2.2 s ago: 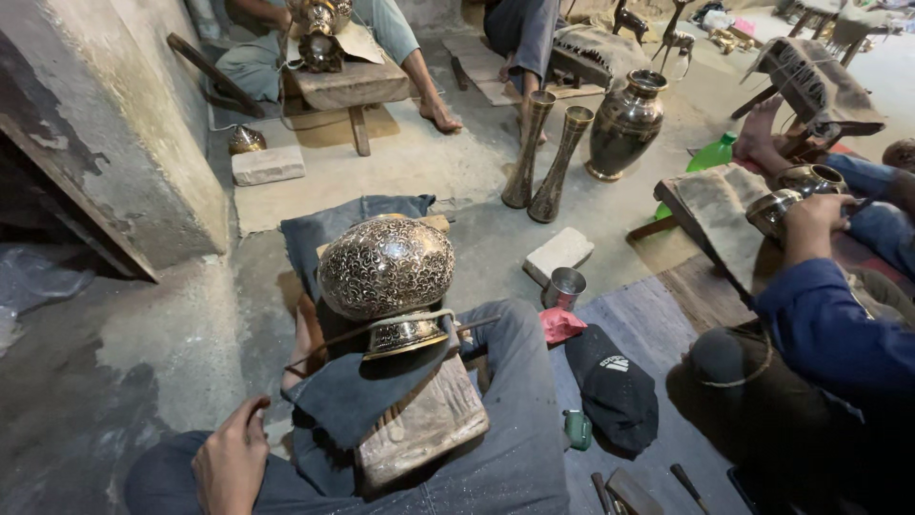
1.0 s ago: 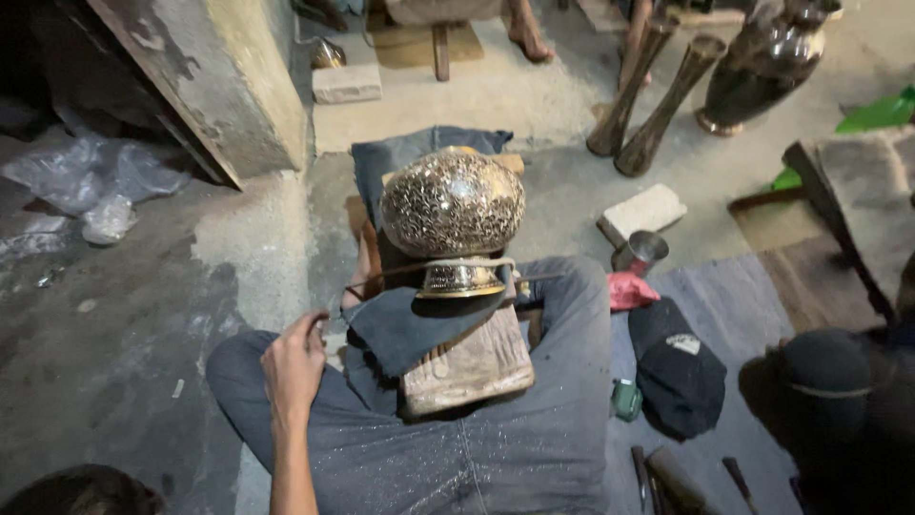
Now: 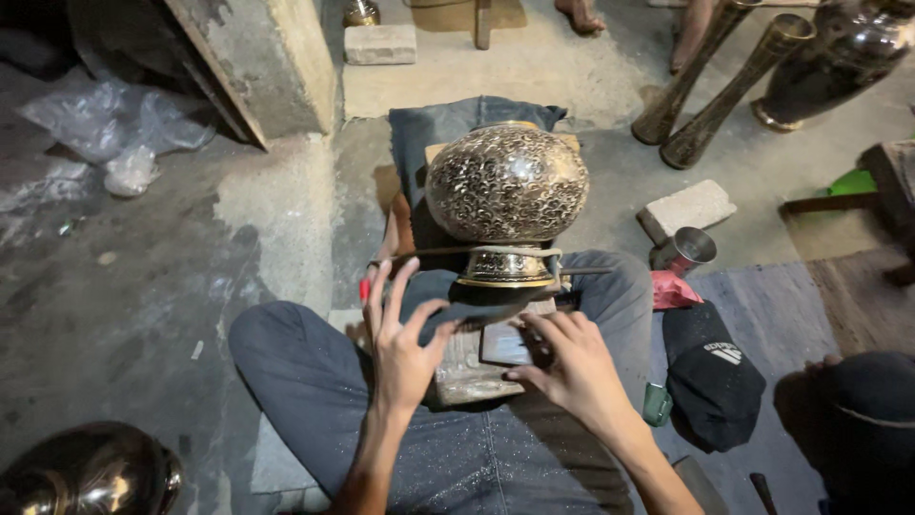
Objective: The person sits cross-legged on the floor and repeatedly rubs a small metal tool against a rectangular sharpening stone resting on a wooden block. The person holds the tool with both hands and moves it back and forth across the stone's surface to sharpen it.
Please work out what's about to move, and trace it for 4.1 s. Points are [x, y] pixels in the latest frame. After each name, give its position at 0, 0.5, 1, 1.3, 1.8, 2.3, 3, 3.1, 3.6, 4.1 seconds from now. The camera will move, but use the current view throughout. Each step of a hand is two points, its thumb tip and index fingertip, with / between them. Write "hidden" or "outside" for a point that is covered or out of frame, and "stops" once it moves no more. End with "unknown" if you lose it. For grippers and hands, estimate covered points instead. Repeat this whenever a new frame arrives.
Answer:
gray rectangular sharpening stone: [508, 343] [498, 362] [498, 356] [495, 347] [501, 329] [498, 332] [480, 337] stops
small metal engraving tool with dark handle: hidden hidden hidden hidden hidden hidden hidden hidden [538, 341] [512, 342]
round engraved brass vase: [506, 197] [506, 197] [506, 197] [506, 197] [503, 186] stops
dark blue-gray cloth: [436, 298] [433, 297] [441, 297] [442, 291] [437, 284] [427, 273] stops
left hand: [453, 324]/[444, 305] [443, 297]/[435, 283] [444, 295]/[435, 285] [446, 286]/[436, 281] [437, 276]/[427, 277] [428, 262]/[420, 242] [430, 318]/[421, 310] [429, 315]/[424, 307] [432, 336]/[436, 317] [462, 321]/[457, 301]
right hand: [516, 377]/[527, 318] [529, 386]/[499, 344] [501, 394]/[532, 335] [499, 376]/[518, 328] [500, 346]/[520, 306] [492, 364]/[524, 319] [480, 364]/[507, 328] [476, 365]/[505, 329] [518, 365]/[504, 326] [518, 348]/[505, 338]

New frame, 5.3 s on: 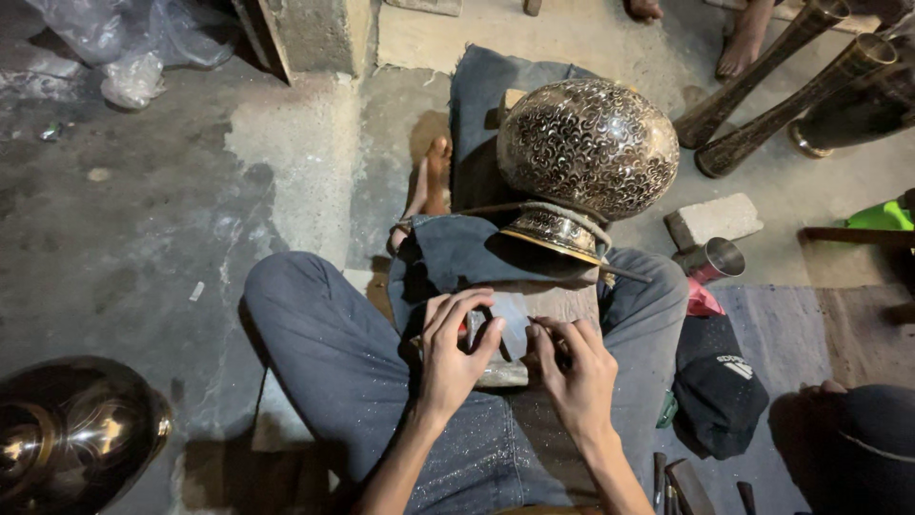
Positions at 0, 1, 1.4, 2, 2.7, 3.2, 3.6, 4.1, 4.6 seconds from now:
small metal engraving tool with dark handle: [543, 329] [534, 329] [528, 328] [537, 350] [539, 349] [522, 328] [517, 324] [537, 352] [525, 334]
left hand: [499, 321]/[488, 301] [499, 321]/[488, 302] [501, 320]/[487, 299] [499, 319]/[468, 294] [501, 317]/[462, 292] stops
right hand: [538, 330]/[544, 319] [530, 352]/[535, 323] [533, 346]/[534, 321] [533, 341]/[536, 324] [536, 345]/[539, 327] [534, 341]/[534, 319] [532, 351]/[535, 324] [537, 344]/[537, 329] [528, 358]/[530, 326]

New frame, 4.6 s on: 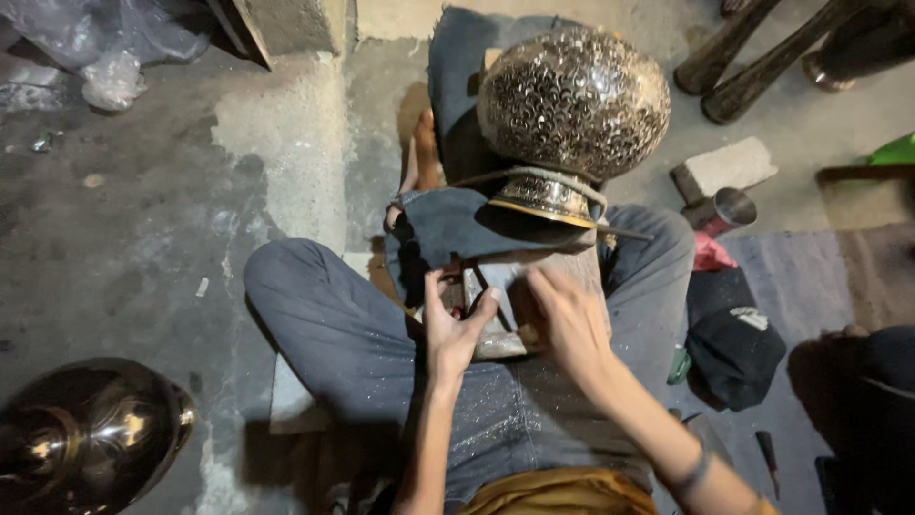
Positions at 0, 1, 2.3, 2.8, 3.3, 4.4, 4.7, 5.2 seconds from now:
small metal engraving tool with dark handle: [530, 300] [532, 308] [544, 324] [530, 298] [539, 302] [540, 311] [520, 298] [540, 319]
left hand: [497, 292]/[459, 268] [498, 292]/[466, 269] [503, 292]/[474, 259] stops

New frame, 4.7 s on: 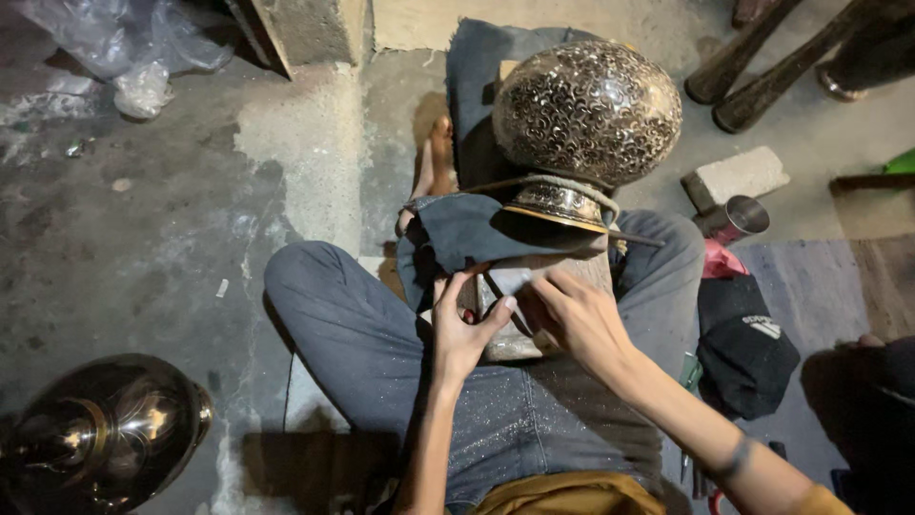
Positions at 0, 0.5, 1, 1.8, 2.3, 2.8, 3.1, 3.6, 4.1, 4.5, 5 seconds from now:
small metal engraving tool with dark handle: [530, 305] [550, 326] [524, 309] [518, 303] [534, 307] [548, 320] [541, 312] [546, 320] [520, 292] [519, 289] [539, 306]

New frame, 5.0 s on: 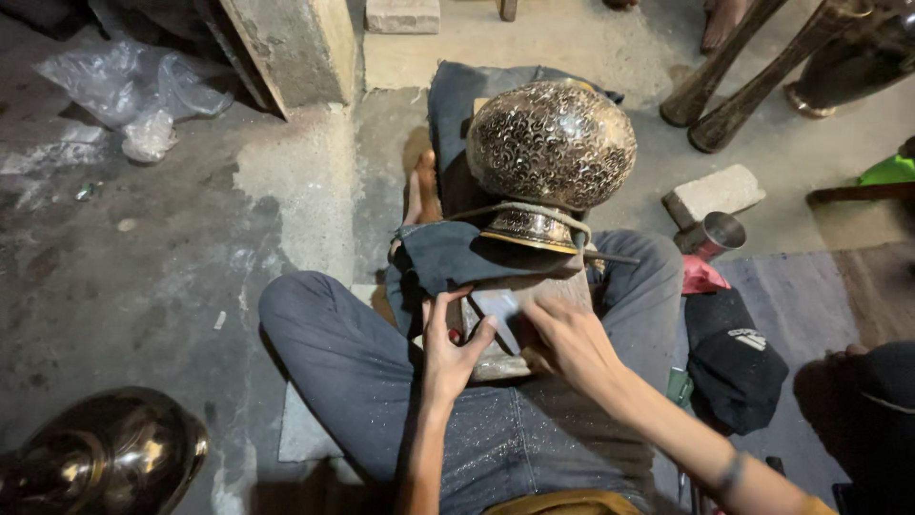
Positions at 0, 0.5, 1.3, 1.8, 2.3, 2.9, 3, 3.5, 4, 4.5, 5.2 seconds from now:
small metal engraving tool with dark handle: [528, 326] [538, 341] [520, 368] [549, 399] [573, 392] [564, 378] [557, 345] [543, 331] [538, 333] [553, 348] [532, 335]
left hand: [495, 319]/[469, 290] [496, 318]/[470, 290] [488, 359]/[495, 320] [526, 375]/[532, 342] [560, 386]/[560, 353] [550, 368]/[534, 333] [523, 341]/[518, 313] [498, 328]/[462, 292] [502, 330]/[463, 297] stops
right hand: [526, 343]/[530, 317] [530, 343]/[538, 323] [523, 368]/[507, 353] [558, 393]/[551, 372] [586, 407]/[588, 383] [583, 371]/[580, 356] [562, 348]/[568, 327] [540, 336]/[541, 318] [539, 339]/[538, 321] [553, 359]/[547, 337] [538, 352]/[532, 327]

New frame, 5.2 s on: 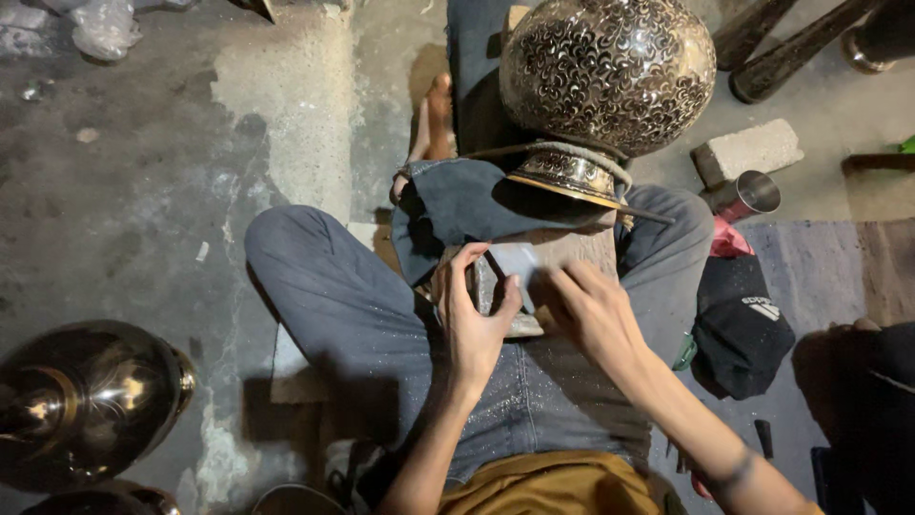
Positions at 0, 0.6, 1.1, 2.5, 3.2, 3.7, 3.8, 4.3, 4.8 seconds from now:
small metal engraving tool with dark handle: [543, 289] [528, 279] [531, 285] [510, 275] [592, 357] [611, 414] [615, 424] [610, 405] [631, 375]
left hand: [512, 280]/[482, 247] [511, 278]/[480, 244] [510, 277]/[480, 246] [498, 276]/[477, 245] [589, 333]/[591, 287] [636, 375]/[641, 337] [637, 379]/[644, 345] [616, 335]/[631, 320] [563, 318]/[574, 295]
right hand: [546, 308]/[544, 281] [543, 304]/[543, 280] [536, 308]/[543, 284] [522, 303]/[526, 278] [601, 349]/[601, 324] [611, 405]/[623, 362] [623, 422]/[635, 365] [604, 412]/[624, 364] [618, 359]/[629, 326]

